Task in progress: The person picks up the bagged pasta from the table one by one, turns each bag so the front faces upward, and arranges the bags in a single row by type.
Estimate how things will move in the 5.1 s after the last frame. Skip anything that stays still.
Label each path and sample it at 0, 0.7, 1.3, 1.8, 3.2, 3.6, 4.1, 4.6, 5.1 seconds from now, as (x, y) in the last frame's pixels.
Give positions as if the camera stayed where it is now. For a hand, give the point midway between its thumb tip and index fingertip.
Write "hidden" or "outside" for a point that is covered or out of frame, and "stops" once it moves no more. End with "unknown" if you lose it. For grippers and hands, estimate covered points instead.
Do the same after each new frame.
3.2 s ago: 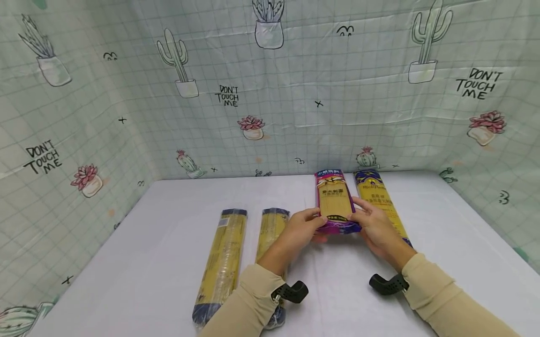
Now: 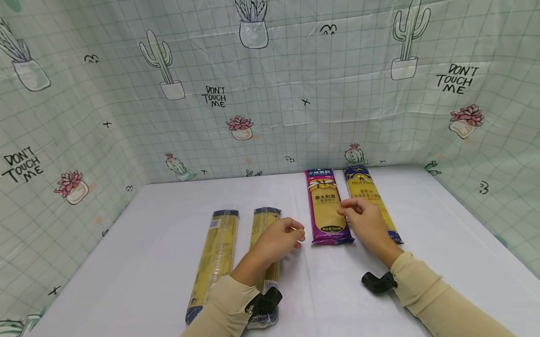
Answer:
clear spaghetti bag with navy ends: (263, 261) (263, 261) (263, 261) (263, 261) (262, 258) (265, 250) (261, 248) (260, 249) (264, 243)
left hand: (306, 230) (282, 222) (264, 221) (262, 228) (261, 226) (267, 227) (269, 226) (265, 227) (263, 222)
right hand: (343, 205) (312, 225) (289, 230) (282, 234) (277, 234) (283, 226) (276, 229) (280, 233) (278, 234)

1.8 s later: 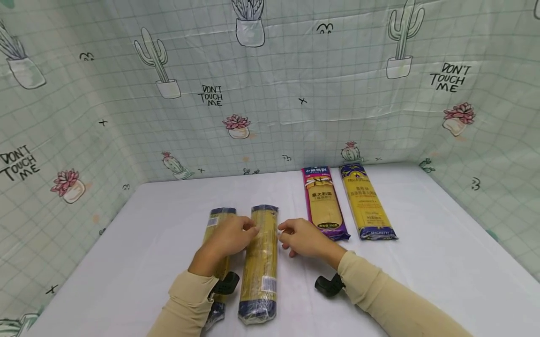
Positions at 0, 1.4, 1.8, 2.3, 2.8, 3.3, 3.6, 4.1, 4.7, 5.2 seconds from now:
clear spaghetti bag with navy ends: (262, 258) (260, 256) (263, 247) (259, 245) (258, 246) (261, 241) (264, 239) stops

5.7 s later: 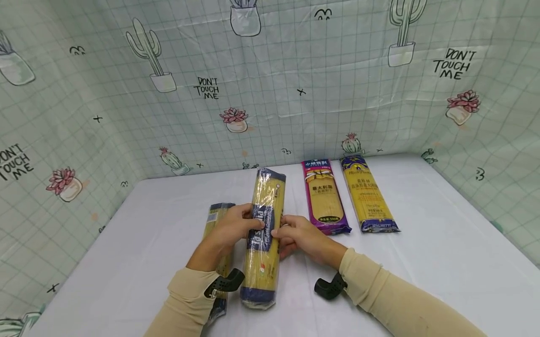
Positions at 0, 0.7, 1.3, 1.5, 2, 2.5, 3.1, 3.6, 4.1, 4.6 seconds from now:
clear spaghetti bag with navy ends: (264, 233) (272, 231) (285, 211) (285, 212) (283, 209) (282, 204) (275, 201) (276, 199) (278, 198) (279, 194)
left hand: (266, 218) (272, 216) (280, 238) (280, 239) (279, 236) (281, 229) (276, 223) (278, 218) stops
right hand: (272, 229) (279, 223) (295, 206) (294, 206) (292, 204) (290, 203) (288, 206) (289, 202) stops

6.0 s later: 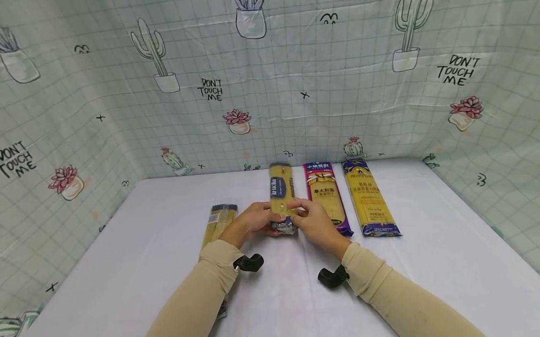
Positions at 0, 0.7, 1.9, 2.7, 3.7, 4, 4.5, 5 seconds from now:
clear spaghetti bag with navy ends: (214, 256) (214, 256) (214, 256) (214, 256) (214, 256) (219, 258) (223, 261) (231, 258)
left hand: (288, 214) (285, 215) (239, 205) (209, 213) (215, 229) (220, 231) (226, 229) (234, 224)
right hand: (292, 211) (292, 209) (295, 211) (290, 206) (248, 233) (243, 241) stops

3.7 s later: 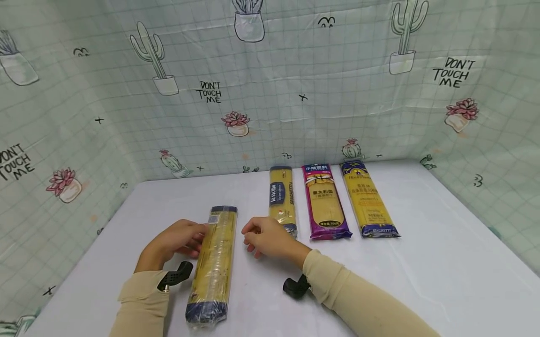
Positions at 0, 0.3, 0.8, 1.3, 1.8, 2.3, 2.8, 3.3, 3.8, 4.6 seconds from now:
clear spaghetti bag with navy ends: (215, 261) (218, 260) (222, 262) (230, 259) (233, 259) (238, 258) (241, 259) (242, 258) (247, 244) (256, 231)
left hand: (214, 231) (219, 233) (225, 231) (233, 226) (235, 226) (241, 226) (243, 225) (243, 226) (247, 229) (255, 222)
right hand: (247, 235) (242, 243) (241, 243) (245, 241) (246, 240) (246, 239) (245, 242) (249, 244) (256, 231) (264, 218)

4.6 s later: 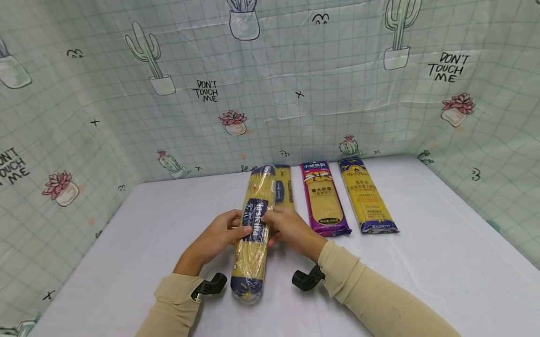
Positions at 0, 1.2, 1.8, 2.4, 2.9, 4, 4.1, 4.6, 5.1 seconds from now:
clear spaghetti bag with navy ends: (255, 229) (242, 216) (249, 210) (255, 205) (252, 201) (248, 197) stops
left hand: (254, 221) (240, 207) (242, 208) (247, 208) (244, 206) (240, 199) stops
right hand: (263, 217) (247, 234) (255, 225) (259, 221) (259, 220) (253, 207) stops

